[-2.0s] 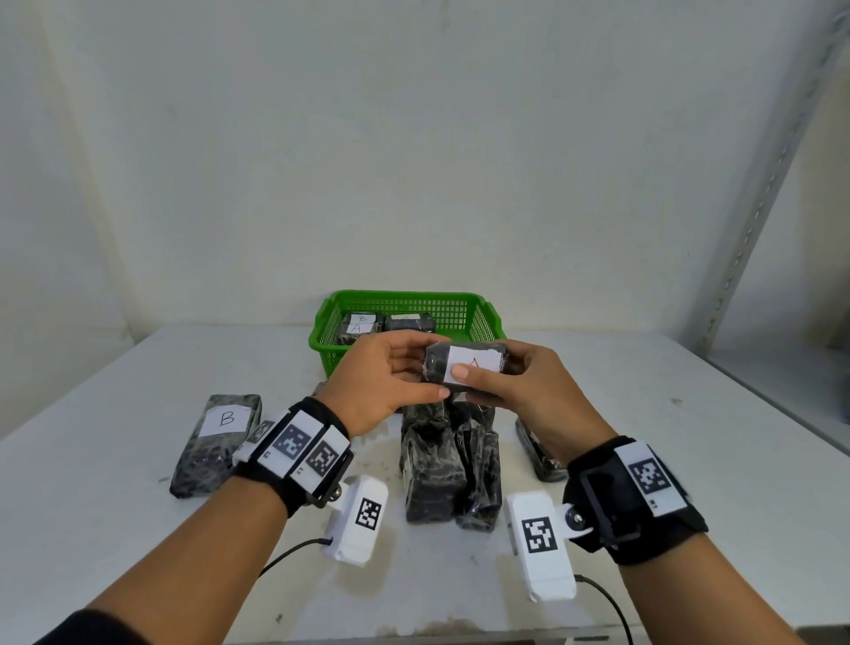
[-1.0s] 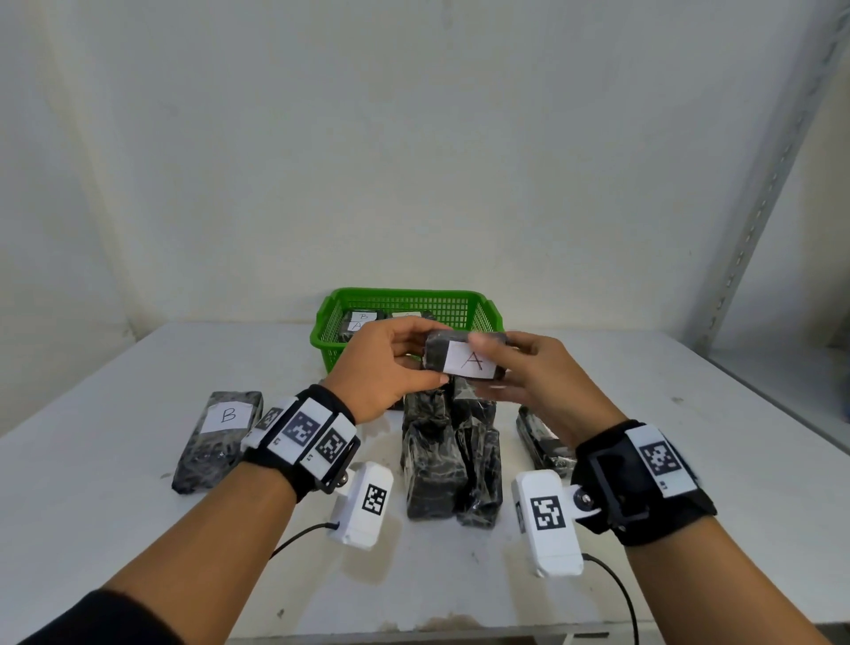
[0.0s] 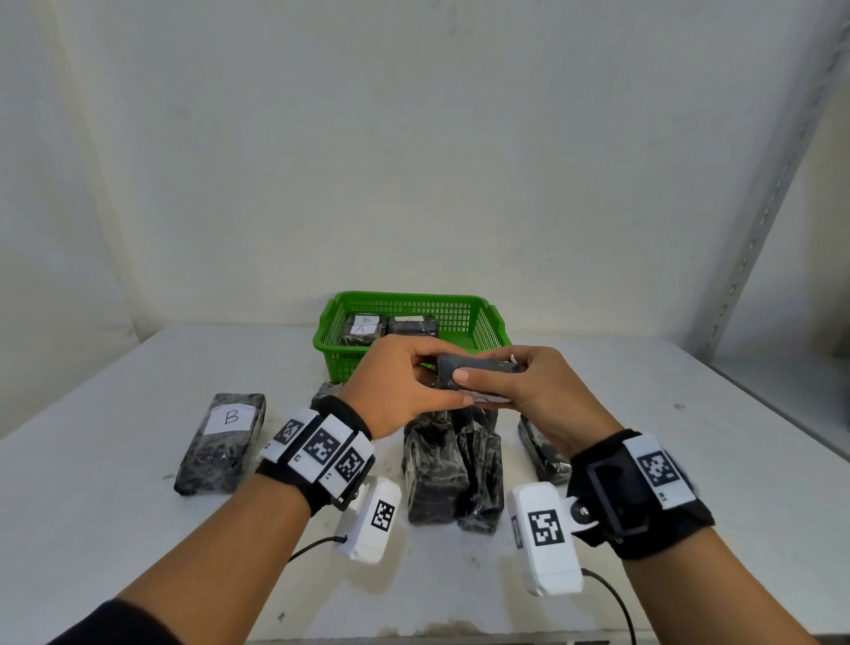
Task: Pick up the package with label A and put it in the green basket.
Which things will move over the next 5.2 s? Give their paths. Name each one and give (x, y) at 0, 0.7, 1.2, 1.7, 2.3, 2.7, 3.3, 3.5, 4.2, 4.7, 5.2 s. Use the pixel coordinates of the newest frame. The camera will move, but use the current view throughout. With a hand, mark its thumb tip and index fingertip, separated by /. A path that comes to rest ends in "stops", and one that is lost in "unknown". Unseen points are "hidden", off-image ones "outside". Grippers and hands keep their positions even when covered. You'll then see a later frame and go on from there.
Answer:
small black wrapped package labeled A: (475, 375) (467, 364) (471, 368) (469, 373) (467, 365) (467, 373) (457, 370) (461, 369) (459, 367) (458, 361) (464, 368)
left hand: (472, 401)/(473, 356) (462, 389)/(460, 335) (466, 400)/(466, 332) (463, 406)/(465, 340) (459, 400)/(459, 334) (459, 388)/(467, 355) (464, 385)/(458, 350) (464, 384)/(460, 348) (464, 385)/(466, 344) (472, 379)/(464, 329) (466, 391)/(456, 326)
right hand: (459, 377)/(472, 365) (487, 369)/(488, 356) (476, 362)/(468, 364) (452, 369)/(453, 365) (473, 368)/(472, 358) (473, 379)/(478, 336) (461, 347)/(451, 363) (456, 353)/(450, 368) (452, 359)/(447, 371) (464, 363)/(460, 339) (481, 336)/(464, 344)

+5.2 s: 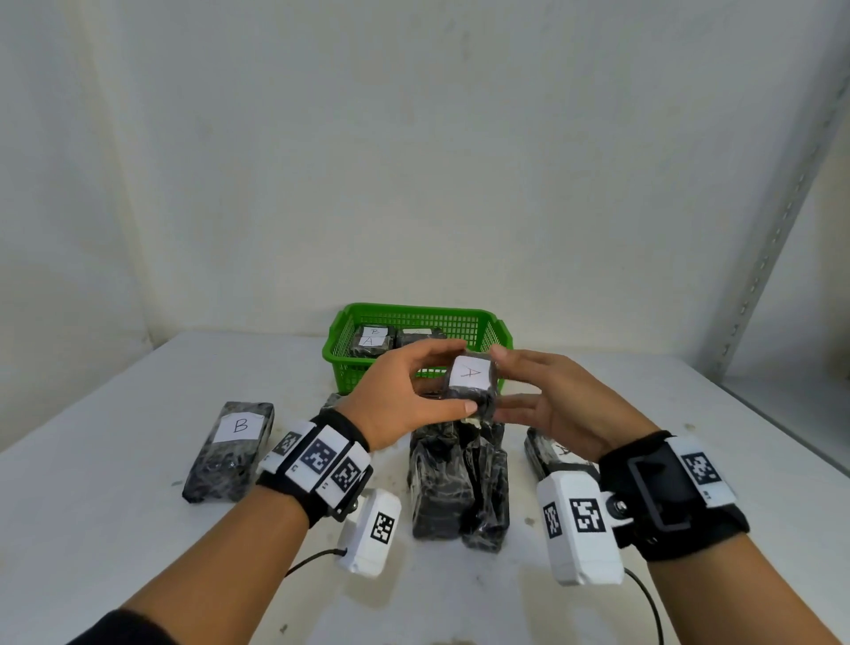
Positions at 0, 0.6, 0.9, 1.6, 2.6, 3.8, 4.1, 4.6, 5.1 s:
small black wrapped package labeled A: (471, 383) (471, 377) (471, 380) (472, 386) (460, 354) (474, 297) (466, 309) (464, 326) (457, 339)
left hand: (473, 407)/(464, 342) (473, 404)/(463, 348) (476, 405)/(472, 354) (478, 409)/(481, 359) (458, 363)/(446, 317) (464, 299)/(459, 303) (459, 309)/(452, 315) (423, 302)/(408, 298) (349, 322)/(342, 311)
right hand: (489, 352)/(472, 359) (482, 353)/(464, 363) (474, 366)/(461, 379) (460, 370)/(453, 383) (478, 365)/(469, 365) (482, 296)/(489, 300) (470, 305)/(479, 310) (472, 318)/(481, 315) (469, 329)/(475, 326)

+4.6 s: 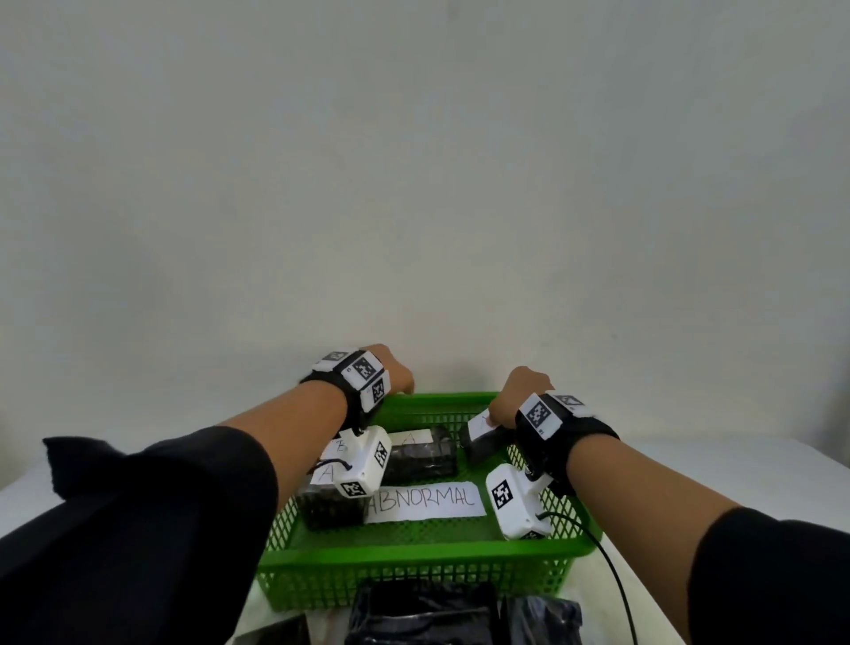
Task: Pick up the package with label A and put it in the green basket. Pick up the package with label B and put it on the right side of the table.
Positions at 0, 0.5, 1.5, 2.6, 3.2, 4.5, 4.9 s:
small black wrapped package labeled A: (485, 435) (475, 450) (470, 455) (470, 451) (483, 452) stops
left hand: (415, 393)/(391, 386) (306, 423)/(298, 404) (304, 425)/(290, 438) (299, 427)/(292, 422) (317, 343)/(297, 343) outside outside/(90, 620)
right hand: (493, 409)/(509, 409) (490, 427)/(496, 418) (464, 442)/(491, 437) (471, 452)/(490, 444) (465, 350)/(485, 334) outside/(361, 626) outside

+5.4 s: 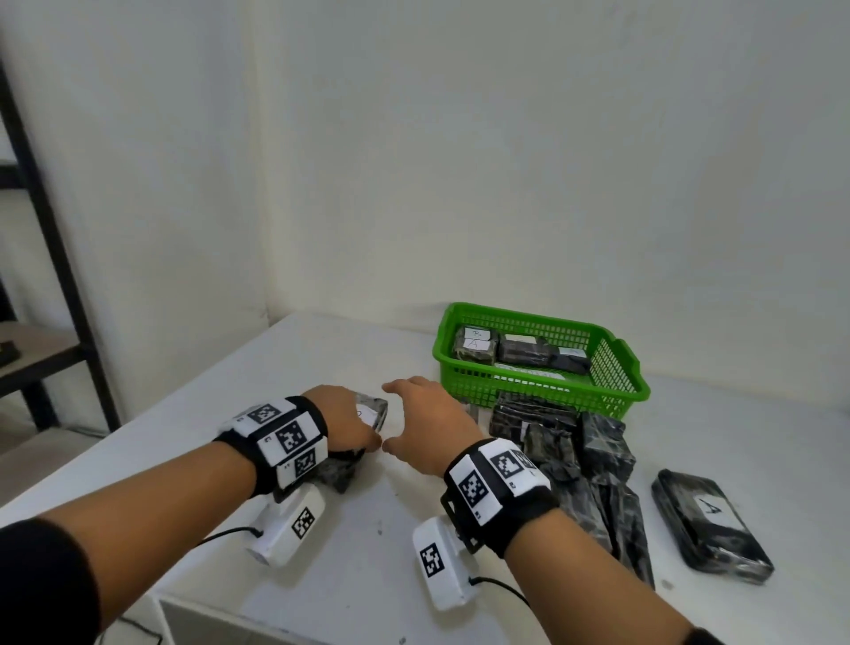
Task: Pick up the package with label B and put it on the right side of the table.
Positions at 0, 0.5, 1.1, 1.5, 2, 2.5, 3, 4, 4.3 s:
large black wrapped package labeled B: (351, 442) (385, 393) (654, 405) (753, 438) (790, 452) (767, 451) (738, 465) (752, 475) (760, 470)
left hand: (382, 439)/(359, 433) (390, 412)/(404, 366) (546, 399)/(535, 361) (608, 402)/(598, 380) (616, 423)/(611, 394) (595, 441)/(594, 381) (610, 432)/(582, 393) (599, 449)/(582, 393) (608, 461)/(595, 386)
right hand: (386, 437)/(387, 380) (398, 421)/(410, 350) (571, 390)/(580, 353) (632, 435)/(637, 385) (643, 419)/(638, 397) (638, 438)/(637, 392) (630, 426)/(619, 408) (636, 444)/(624, 409) (646, 421)/(622, 422)

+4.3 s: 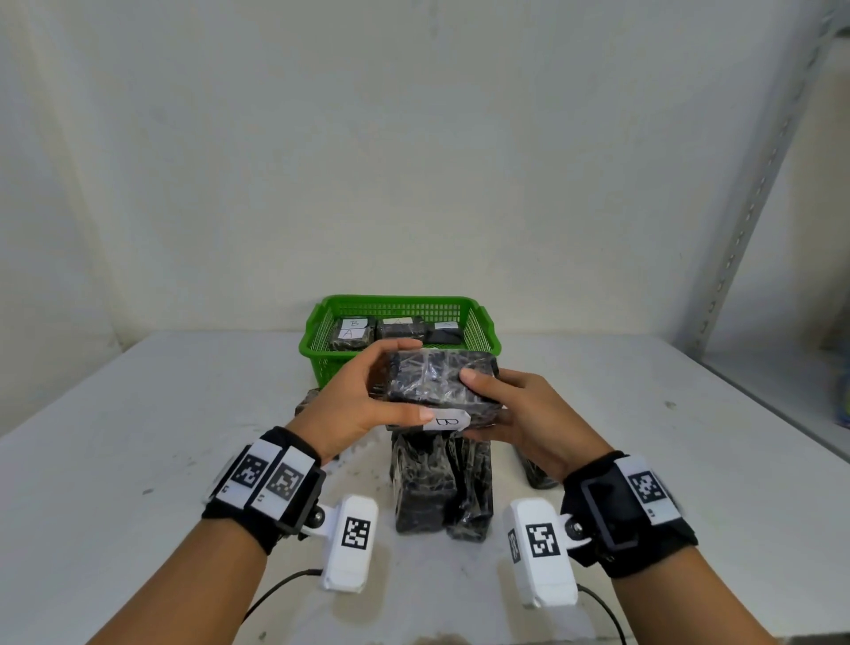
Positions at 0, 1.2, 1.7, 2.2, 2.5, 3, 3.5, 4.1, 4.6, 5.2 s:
large black wrapped package labeled B: (442, 388) (447, 389) (450, 401) (451, 402) (452, 399) (458, 408) (477, 387) (479, 396) (483, 397) (474, 398)
left hand: (432, 414)/(423, 350) (432, 390)/(425, 365) (443, 397)/(434, 371) (442, 405)/(433, 377) (438, 406)/(433, 375) (440, 435)/(442, 367) (465, 428)/(455, 344) (484, 430)/(474, 350) (487, 439)/(478, 350) (467, 397)/(461, 354)
right hand: (464, 372)/(455, 378) (475, 374)/(464, 375) (469, 404)/(475, 381) (465, 405)/(470, 391) (467, 398)/(469, 384) (460, 414)/(471, 353) (468, 369)/(452, 381) (473, 374)/(461, 387) (478, 383)/(466, 382) (487, 401)/(472, 363)

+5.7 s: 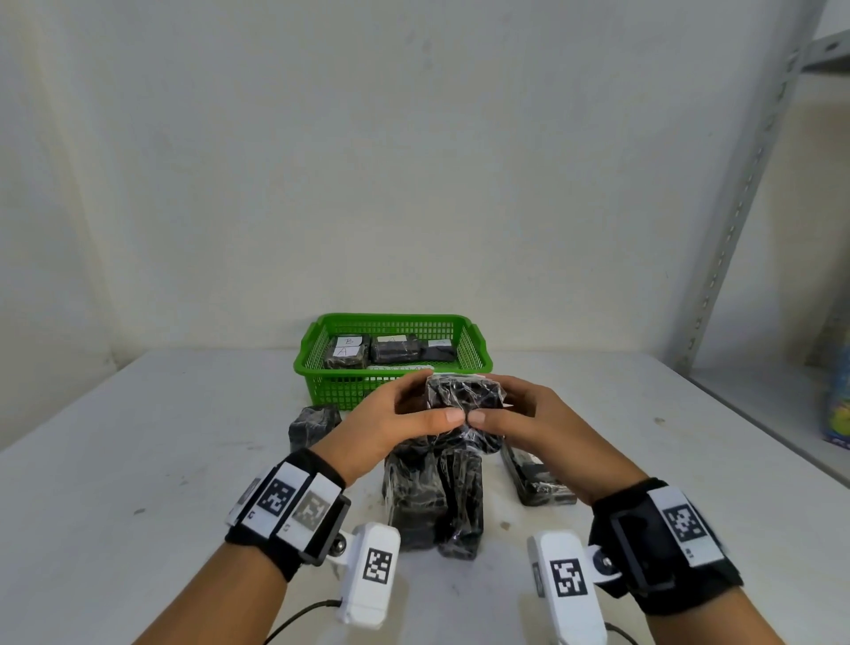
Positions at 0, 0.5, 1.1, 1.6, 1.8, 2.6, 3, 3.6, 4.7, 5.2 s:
large black wrapped package labeled B: (464, 411) (479, 420) (477, 420) (482, 401) (481, 398) (465, 389) (515, 396) (575, 383) (611, 391) (613, 393)
left hand: (461, 418)/(449, 378) (476, 470)/(449, 348) (474, 446)/(466, 364) (484, 398)/(487, 381) (481, 393)/(484, 397) (456, 360)/(474, 382) (454, 365)/(464, 356) (564, 372)/(558, 389) (613, 378)/(597, 394) (616, 378)/(600, 392)
right hand: (474, 419)/(462, 378) (477, 387)/(467, 406) (499, 373)/(474, 390) (487, 378)/(469, 393) (487, 375)/(470, 390) (479, 401)/(482, 374) (539, 394)/(535, 371) (587, 355)/(574, 368) (620, 372)/(619, 389) (619, 377)/(621, 390)

